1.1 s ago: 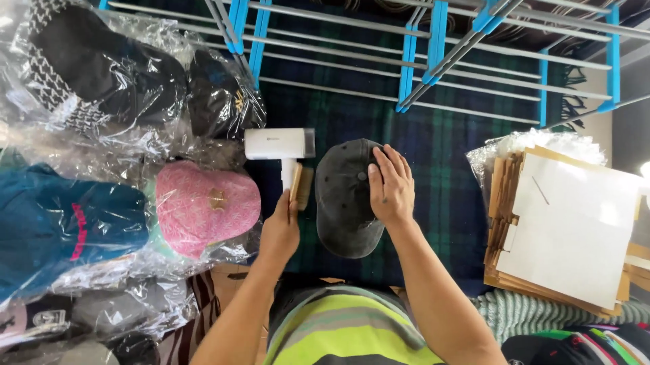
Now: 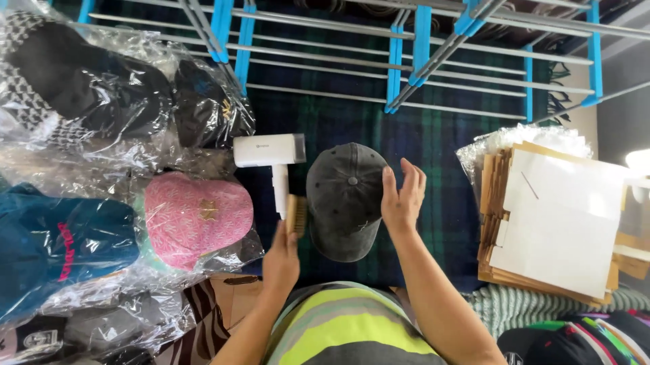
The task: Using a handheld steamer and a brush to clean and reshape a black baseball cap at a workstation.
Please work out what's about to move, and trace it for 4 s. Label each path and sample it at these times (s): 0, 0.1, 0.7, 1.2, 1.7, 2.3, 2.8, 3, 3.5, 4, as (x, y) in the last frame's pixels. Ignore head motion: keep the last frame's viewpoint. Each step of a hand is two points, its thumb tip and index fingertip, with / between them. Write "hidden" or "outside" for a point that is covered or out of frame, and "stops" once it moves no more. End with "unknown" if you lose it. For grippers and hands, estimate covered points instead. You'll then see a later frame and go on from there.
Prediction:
faded black baseball cap: (346, 201) (346, 201) (345, 203) (345, 200) (344, 199) (346, 197) (344, 199) (346, 198) (350, 198) (354, 148)
wooden bristle brush: (295, 220) (282, 211) (349, 167) (397, 200) (370, 230) (393, 223) (396, 156) (417, 174) (408, 177) (419, 132)
left hand: (293, 233)/(284, 220) (287, 231)/(278, 215) (339, 230)/(308, 200) (312, 230)/(316, 227) (312, 229)/(318, 227) (312, 227)/(317, 224) (311, 230)/(317, 227) (302, 216)/(301, 210) (311, 178)/(313, 169) (316, 126)/(317, 118)
right hand: (386, 170)/(402, 160) (368, 207)/(372, 197) (366, 184)/(369, 168) (404, 211)/(398, 209) (377, 253)/(385, 244) (395, 244)/(386, 250) (402, 175)/(407, 182) (404, 184)/(401, 196) (394, 182)/(388, 187) (404, 140)/(395, 145)

